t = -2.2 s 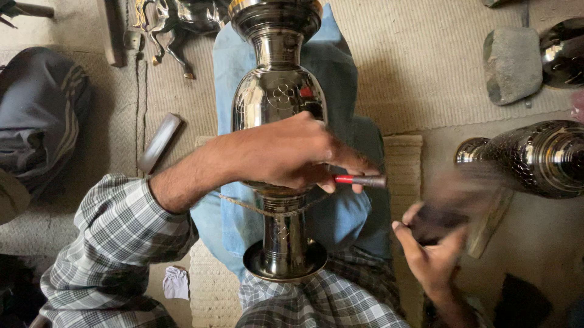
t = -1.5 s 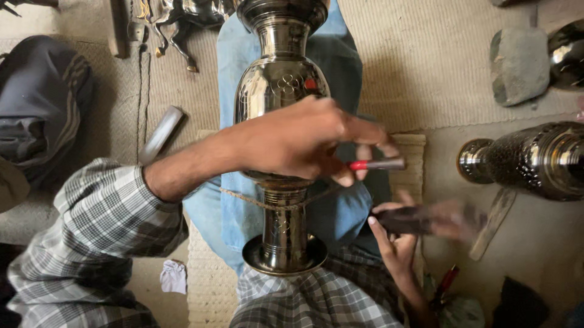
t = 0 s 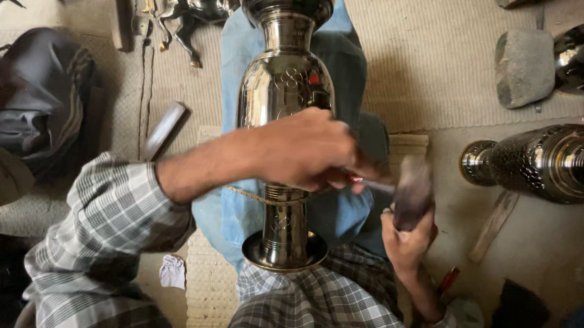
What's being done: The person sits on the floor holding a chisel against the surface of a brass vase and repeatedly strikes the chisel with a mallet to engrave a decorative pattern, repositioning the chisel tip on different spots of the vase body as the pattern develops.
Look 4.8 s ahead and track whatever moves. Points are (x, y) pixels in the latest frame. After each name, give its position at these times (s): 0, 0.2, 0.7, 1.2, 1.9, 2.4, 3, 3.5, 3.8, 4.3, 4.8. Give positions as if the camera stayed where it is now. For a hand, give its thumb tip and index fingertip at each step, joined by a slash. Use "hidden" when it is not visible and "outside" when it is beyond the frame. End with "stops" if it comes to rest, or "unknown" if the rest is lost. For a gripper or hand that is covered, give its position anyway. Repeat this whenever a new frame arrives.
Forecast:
small chisel with red band: (367, 182) (330, 130) (309, 145) (311, 153) (361, 163) (364, 184) (374, 176) (372, 179) (352, 138) (332, 150) (313, 120)
dark wooden mallet: (412, 194) (440, 185) (423, 132) (410, 139) (488, 181) (448, 210) (419, 205) (429, 202) (430, 179) (550, 158) (456, 162)
left hand: (353, 185)/(390, 188) (335, 144)/(349, 100) (314, 154)/(305, 130) (319, 157)/(318, 139) (338, 167)/(379, 146) (341, 189)/(384, 186) (356, 185)/(382, 179) (352, 186)/(394, 180) (334, 157)/(366, 122) (336, 163)/(335, 140) (321, 135)/(320, 109)
right hand: (387, 212)/(418, 194) (400, 207)/(440, 187) (470, 163)/(478, 128) (495, 188)/(467, 125) (439, 202)/(463, 182) (396, 209)/(412, 212) (384, 213)/(423, 201) (401, 215)/(421, 210) (402, 212)/(442, 180) (468, 194)/(527, 167) (458, 197)/(493, 169)

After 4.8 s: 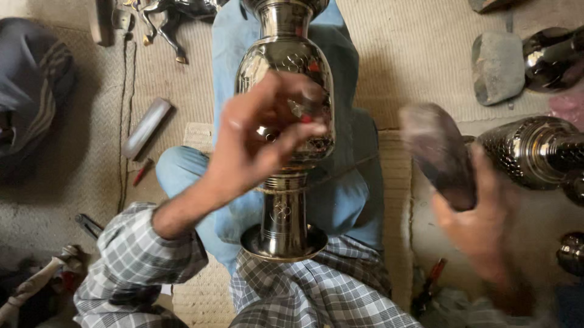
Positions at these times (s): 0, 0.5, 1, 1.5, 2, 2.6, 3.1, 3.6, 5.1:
small chisel with red band: (308, 111) (341, 92) (359, 124) (360, 133) (367, 155) (365, 173) (363, 156) (336, 121) (283, 136)
dark wooden mallet: (441, 155) (420, 174) (446, 170) (427, 152) (452, 183) (489, 239) (458, 176) (500, 88) (367, 85)
left hand: (316, 127)/(316, 100) (343, 117)/(363, 63) (343, 142)/(385, 101) (342, 144)/(381, 117) (347, 171)/(395, 148) (344, 181)/(399, 176) (342, 166)/(393, 146) (317, 137)/(350, 87) (294, 144)/(271, 115)
right hand: (444, 189)/(476, 160) (377, 207)/(397, 199) (397, 200)/(431, 178) (427, 190)/(451, 152) (402, 213)/(434, 188) (421, 216)/(452, 213) (410, 201)/(428, 194) (437, 158)/(467, 105) (459, 123)/(401, 69)

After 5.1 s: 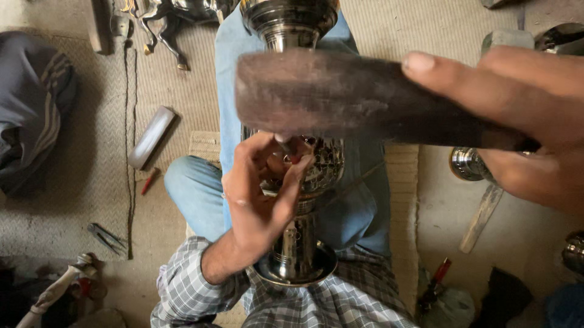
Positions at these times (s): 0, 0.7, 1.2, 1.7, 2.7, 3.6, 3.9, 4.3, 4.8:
small chisel with red band: (290, 153) (351, 144) (365, 156) (372, 174) (334, 104) (321, 104) (332, 112) (336, 117) (359, 153)
dark wooden mallet: (374, 98) (535, 150) (479, 151) (471, 185) (458, 227) (447, 184) (444, 183) (442, 182) (449, 185)
left hand: (301, 160)/(278, 134) (337, 163)/(364, 119) (343, 167)/(387, 139) (348, 177)/(407, 165) (323, 135)/(337, 82) (327, 127)/(337, 68) (328, 135)/(341, 84) (334, 141)/(347, 87) (343, 170)/(380, 133)
right hand: (468, 135)/(410, 87) (471, 160)/(494, 153) (430, 202)/(476, 155) (423, 208)/(432, 202) (396, 210)/(410, 210) (396, 207)/(416, 204) (394, 206)/(415, 198) (390, 206)/(411, 200) (394, 207)/(412, 204)

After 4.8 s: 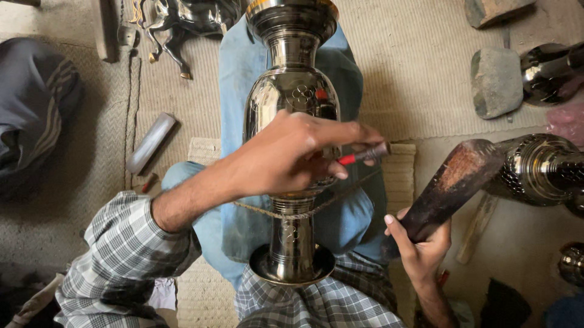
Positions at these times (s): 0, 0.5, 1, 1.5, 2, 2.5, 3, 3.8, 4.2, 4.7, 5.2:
small chisel with red band: (357, 157) (361, 170) (360, 176) (350, 157) (336, 150) (311, 158) (293, 156) hidden hidden (317, 149) (331, 151)
dark wooden mallet: (444, 194) (495, 209) (474, 188) (418, 156) (416, 125) (411, 104) (370, 100) (323, 173) (337, 207) (411, 134) (521, 111)
left hand: (341, 174)/(377, 137) (344, 183)/(392, 158) (343, 188)/(389, 165) (314, 177)/(363, 134) (313, 170)/(342, 129) (307, 168)/(311, 140) (295, 168)/(292, 140) (289, 220)/(249, 207) (289, 209)/(273, 170) (318, 153)/(322, 129) (326, 163)/(340, 129)
right hand: (391, 216)/(409, 213) (426, 217)/(501, 201) (419, 210)/(466, 186) (441, 198)/(459, 157) (447, 173)/(460, 102) (453, 171)/(458, 87) (455, 166)/(423, 78) (477, 182)/(406, 149) (435, 201)/(361, 189) (459, 166)/(457, 116) (452, 169)/(466, 155)

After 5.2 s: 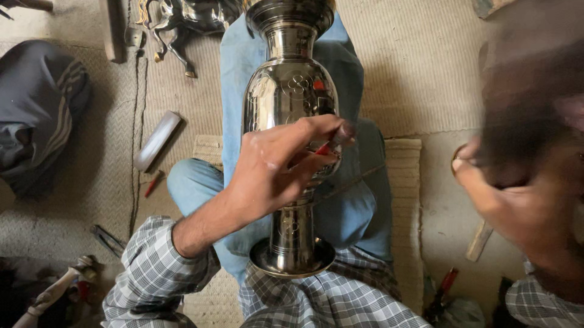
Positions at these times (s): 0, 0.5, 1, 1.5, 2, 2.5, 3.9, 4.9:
small chisel with red band: (331, 144) (353, 157) (355, 172) (365, 190) (364, 165) (353, 160) hidden (295, 154)
dark wooden mallet: (529, 100) (472, 155) (429, 191) (472, 219) (460, 216) (510, 214) (369, 176) (408, 133)
left hand: (327, 157)/(340, 122) (334, 169)/(372, 137) (323, 174)/(378, 155) (342, 201)/(389, 193) (337, 174)/(388, 159) (336, 173)/(371, 141) (289, 184)/(286, 171) (307, 159)/(295, 142)
right hand: (458, 163)/(472, 148) (446, 183)/(461, 169) (437, 206)/(457, 195) (415, 213)/(438, 206) (404, 215)/(464, 202) (443, 206)/(533, 197) (468, 197)/(408, 169) (477, 177)/(466, 114)

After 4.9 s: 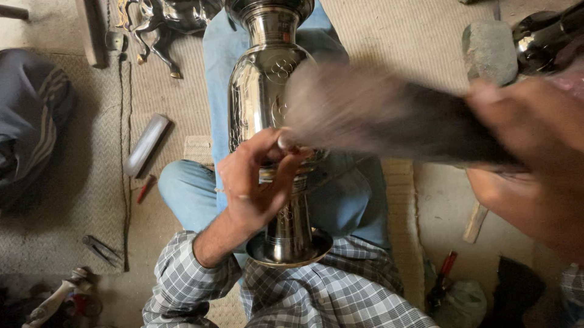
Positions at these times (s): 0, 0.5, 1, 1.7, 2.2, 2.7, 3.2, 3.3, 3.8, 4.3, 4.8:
small chisel with red band: (287, 146) (330, 145) (349, 160) (367, 188) (339, 149) (330, 168) (311, 169) (309, 170) (356, 164) (340, 172) hidden
dark wooden mallet: (397, 117) (407, 118) (508, 132) (407, 191) (511, 170) (500, 179) (513, 166) (478, 185) (438, 167) (433, 170) (408, 186)
left hand: (299, 150)/(285, 133) (308, 158)/(322, 136) (313, 169)/(357, 144) (339, 171)/(375, 180) (309, 161)/(335, 139) (302, 169)/(322, 151) (308, 157)/(300, 156) (308, 155)/(304, 151) (321, 175)/(353, 154) (319, 166)/(348, 158) (326, 309)/(342, 311)
right hand: (468, 155)/(453, 91) (462, 160)/(430, 108) (437, 175)/(464, 151) (394, 207)/(422, 188) (443, 190)/(501, 164) (459, 196)/(453, 165) (471, 191)/(476, 164) (465, 201)/(461, 167) (469, 180)/(472, 163) (464, 188)/(474, 155) (400, 192)/(402, 171)

